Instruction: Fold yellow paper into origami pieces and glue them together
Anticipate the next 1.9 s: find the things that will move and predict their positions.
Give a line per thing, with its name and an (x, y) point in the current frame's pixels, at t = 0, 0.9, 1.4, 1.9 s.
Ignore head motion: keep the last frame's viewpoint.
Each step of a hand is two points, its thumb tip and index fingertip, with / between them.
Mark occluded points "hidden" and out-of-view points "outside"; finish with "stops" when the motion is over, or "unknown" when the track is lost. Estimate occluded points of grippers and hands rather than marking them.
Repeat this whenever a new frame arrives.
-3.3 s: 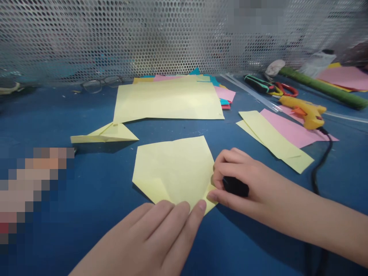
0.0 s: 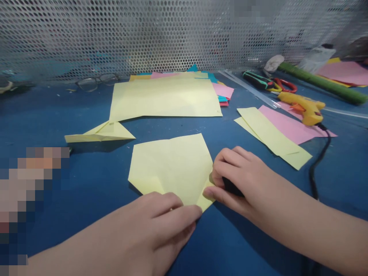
yellow paper with folded corners: (171, 173) (172, 177) (192, 182) (188, 186)
left hand: (182, 219)/(197, 231) (152, 217)/(189, 227) (169, 242)/(182, 267) (166, 234)/(202, 219)
right hand: (204, 186)/(223, 194) (212, 241)/(200, 206) (191, 236)/(204, 228) (201, 220)/(189, 174)

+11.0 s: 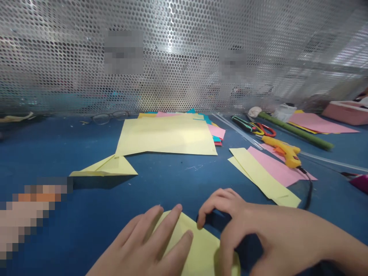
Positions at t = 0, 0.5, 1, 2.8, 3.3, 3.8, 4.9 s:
yellow paper with folded corners: (193, 250) (193, 245) (207, 247) outside (224, 268) (211, 260) (200, 254)
right hand: outside (223, 205)/(207, 217) (214, 208)/(216, 189) (199, 238)/(189, 233) (218, 212)/(209, 203) (205, 216)/(203, 217) (222, 255)/(224, 274)

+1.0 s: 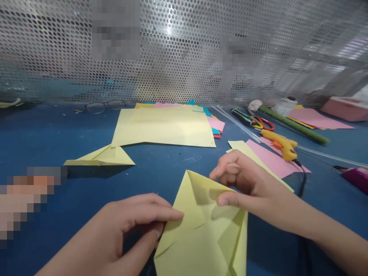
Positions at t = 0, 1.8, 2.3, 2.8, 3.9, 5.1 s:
yellow paper with folded corners: (204, 234) (217, 262) (219, 253) (207, 245) (197, 240) (193, 231)
right hand: (212, 197)/(214, 180) (196, 226)/(186, 221) (215, 201)/(206, 193) (202, 205)/(200, 206) (218, 241)/(219, 258) outside

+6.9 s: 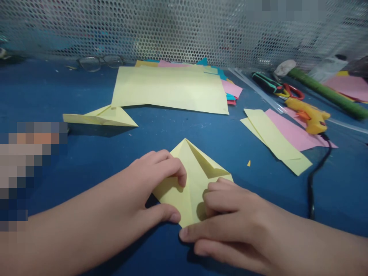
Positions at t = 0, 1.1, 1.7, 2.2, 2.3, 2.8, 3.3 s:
left hand: (179, 207)/(180, 194) (177, 181)/(166, 193) (178, 180)/(168, 191) (166, 177)/(164, 171) (162, 175)/(159, 176) (150, 170)/(152, 191) unknown
right hand: (194, 249)/(180, 243) (195, 241)/(172, 230) (191, 241)/(167, 221) (193, 250)/(169, 225) (192, 248)/(167, 224) (220, 254)/(194, 238) (214, 178)/(204, 168)

